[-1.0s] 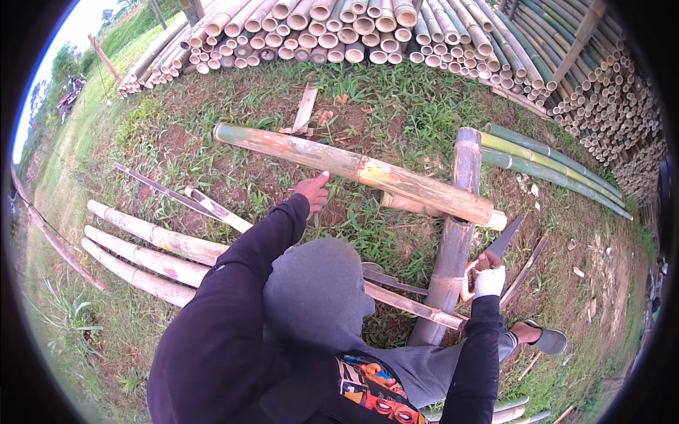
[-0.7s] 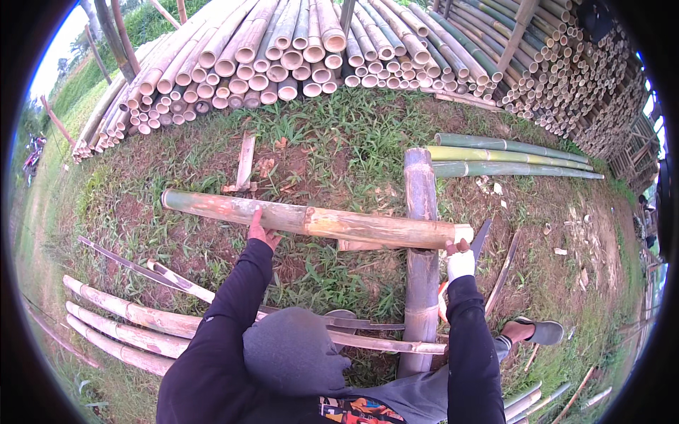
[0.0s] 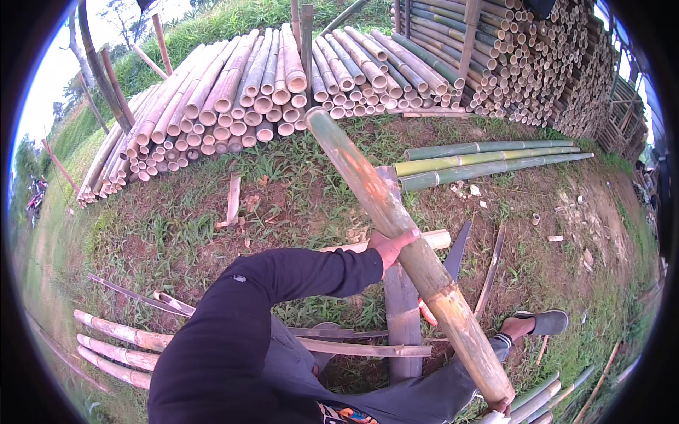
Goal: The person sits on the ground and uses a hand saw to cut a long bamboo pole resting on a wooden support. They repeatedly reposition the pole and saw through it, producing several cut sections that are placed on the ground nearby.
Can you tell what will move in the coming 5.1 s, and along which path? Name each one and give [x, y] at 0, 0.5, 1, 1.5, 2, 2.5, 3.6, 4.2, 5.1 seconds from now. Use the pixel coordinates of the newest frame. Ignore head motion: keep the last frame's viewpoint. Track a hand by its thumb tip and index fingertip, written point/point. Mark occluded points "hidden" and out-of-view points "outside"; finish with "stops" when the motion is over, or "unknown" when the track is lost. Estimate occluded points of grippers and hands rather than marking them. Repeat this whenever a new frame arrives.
short tan bamboo section: [414, 249] [400, 133] [327, 80] stops
long green bamboo pole: [504, 166] [504, 166] [504, 166] [504, 166] [504, 166] [504, 166] [506, 202] [504, 201] [413, 274]
left hand: [415, 232]/[405, 229] [379, 94]/[362, 92] [324, 237]/[320, 222] [345, 268]/[349, 261] [346, 265]/[344, 258] [426, 198]/[418, 196] [430, 214]/[421, 214] [430, 234]/[419, 210] [109, 339]/[100, 325]
right hand: [507, 393]/[506, 397] [471, 282]/[475, 265] [389, 322]/[398, 305] [456, 336]/[467, 335] [438, 336]/[444, 334] [432, 335]/[437, 332] [424, 338]/[426, 334] [424, 338]/[426, 334] [421, 239]/[404, 236]

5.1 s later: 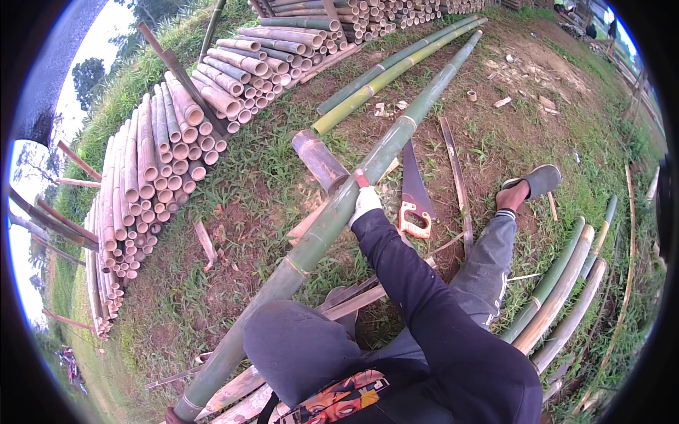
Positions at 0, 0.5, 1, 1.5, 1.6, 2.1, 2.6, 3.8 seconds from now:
long green bamboo pole: [345, 201] [332, 189] [310, 210] [318, 209] [324, 202] [335, 192] stops
left hand: [185, 421]/[172, 415] [209, 340]/[214, 326] [163, 369]/[167, 351] [187, 317]/[203, 320] [196, 309]/[201, 313] [229, 257]/[233, 257] [314, 265]/[316, 249] [321, 245]/[329, 211]
right hand: [359, 171]/[347, 178] [276, 226]/[272, 232] [376, 153]/[366, 158] [271, 253]/[281, 258] [286, 270]/[293, 264] [459, 242]/[464, 245] [447, 252]/[451, 251] [465, 232]/[467, 232]

